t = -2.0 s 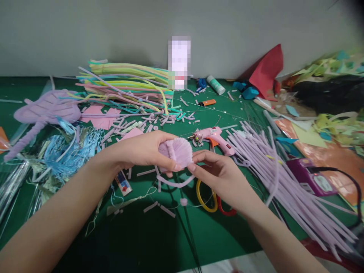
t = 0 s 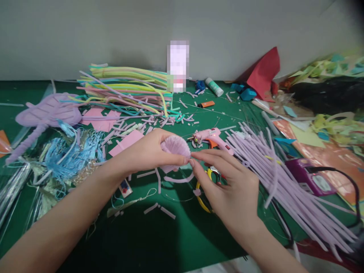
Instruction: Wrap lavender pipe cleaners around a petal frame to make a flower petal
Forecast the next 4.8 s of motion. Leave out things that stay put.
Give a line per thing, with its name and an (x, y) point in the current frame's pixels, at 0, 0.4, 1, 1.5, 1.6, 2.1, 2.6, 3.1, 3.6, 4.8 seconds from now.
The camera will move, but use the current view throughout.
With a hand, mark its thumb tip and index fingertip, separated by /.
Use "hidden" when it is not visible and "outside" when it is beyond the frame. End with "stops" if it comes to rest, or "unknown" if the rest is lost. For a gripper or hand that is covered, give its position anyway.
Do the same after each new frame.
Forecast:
lavender pipe-cleaner petal on wire frame: (174, 152) (175, 152) (174, 151) (174, 151) (173, 151) (172, 159) (184, 144) (177, 158) stops
left hand: (191, 162)/(185, 161) (191, 163)/(182, 163) (190, 159)/(183, 159) (188, 160)/(183, 159) (187, 161)/(182, 159) (184, 178)/(189, 173) (176, 163)/(179, 139) (168, 181)/(164, 178) (166, 183)/(164, 179) (168, 179)/(166, 184)
right hand: (196, 161)/(189, 157) (196, 159)/(190, 160) (196, 156)/(192, 155) (195, 157)/(189, 156) (193, 157)/(188, 157) (202, 151)/(187, 157) (190, 161)/(189, 156) (178, 177)/(176, 167) (173, 179)/(167, 171) (170, 176)/(168, 175)

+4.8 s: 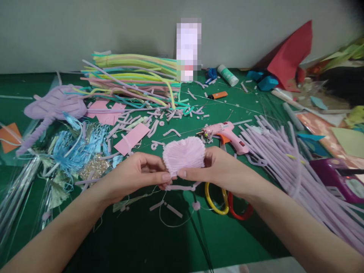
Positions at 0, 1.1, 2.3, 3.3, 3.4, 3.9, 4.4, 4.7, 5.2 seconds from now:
lavender pipe-cleaner petal on wire frame: (184, 155) (184, 153) (184, 154) (184, 154) (184, 154) (184, 154) (184, 154) (184, 154) (188, 150)
left hand: (175, 177)/(172, 182) (175, 178)/(172, 182) (177, 182)/(170, 183) (176, 181)/(167, 184) (176, 182)/(168, 184) (175, 179)/(170, 182) (174, 174)/(167, 180) (173, 172)/(166, 178) (172, 158)/(170, 170)
right hand: (178, 175)/(175, 172) (180, 176)/(173, 169) (176, 175)/(175, 171) (176, 174)/(175, 170) (176, 174)/(175, 171) (175, 173)/(174, 170) (175, 171)/(176, 170) (174, 171)/(176, 171) (178, 168)/(173, 164)

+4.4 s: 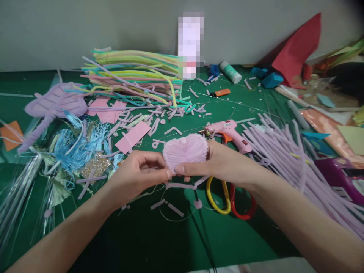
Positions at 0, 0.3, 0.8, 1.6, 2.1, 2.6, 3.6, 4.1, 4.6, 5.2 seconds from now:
lavender pipe-cleaner petal on wire frame: (185, 153) (186, 153) (190, 148) (182, 148) (170, 154) (128, 122) (160, 158) (162, 161) (177, 163) (182, 167)
left hand: (175, 173)/(168, 179) (174, 171)/(167, 177) (173, 157)/(172, 169) (172, 171)/(166, 174) (165, 157)/(165, 160) (147, 137)/(145, 133) (181, 168)/(176, 165) (184, 172)/(181, 164) (169, 157)/(163, 158) (169, 164)/(164, 163)
right hand: (176, 170)/(177, 169) (175, 170)/(178, 170) (179, 167)/(174, 163) (172, 155)/(170, 153) (160, 160)/(165, 165) unknown

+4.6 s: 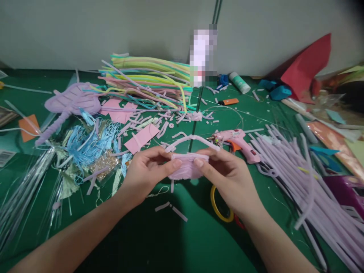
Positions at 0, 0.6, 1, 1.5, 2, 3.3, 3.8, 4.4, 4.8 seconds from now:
lavender pipe-cleaner petal on wire frame: (188, 166) (191, 171) (191, 170) (183, 170) (191, 183) (189, 178) (186, 182) (189, 170) (154, 140)
left hand: (180, 160)/(174, 161) (178, 166)/(173, 166) (177, 165)/(172, 165) (172, 162)/(166, 162) (187, 163)/(173, 168) (195, 169)/(190, 165) (197, 169)/(189, 168) (199, 173)/(194, 165) (164, 146)/(165, 139)
right hand: (195, 160)/(194, 159) (194, 163)/(193, 162) (193, 160)/(192, 162) (188, 158)/(183, 161) (210, 154)/(197, 167) (212, 149)/(198, 145) (206, 159)/(201, 155) (221, 150)/(215, 145) (228, 148)/(210, 142)

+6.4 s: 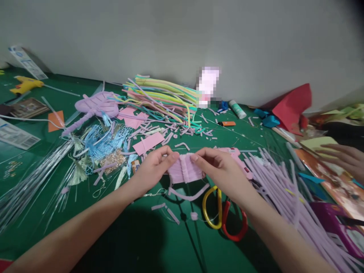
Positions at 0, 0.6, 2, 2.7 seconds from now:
lavender pipe-cleaner petal on wire frame: (185, 168) (191, 163) (189, 162) (180, 170)
left hand: (183, 153)/(173, 164) (188, 164)/(181, 173) (190, 174)/(188, 148) (190, 166)/(186, 163)
right hand: (189, 156)/(193, 166) (198, 151)/(197, 157) (200, 170)/(197, 182) (190, 176)/(189, 192)

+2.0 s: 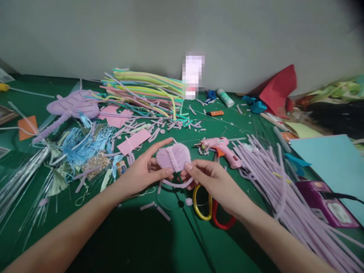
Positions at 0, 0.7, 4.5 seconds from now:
lavender pipe-cleaner petal on wire frame: (173, 158) (165, 167) (169, 165)
left hand: (175, 170)/(173, 143) (175, 162)/(172, 159) (124, 122)/(122, 124)
right hand: (183, 165)/(183, 178) (175, 172)/(176, 188) unknown

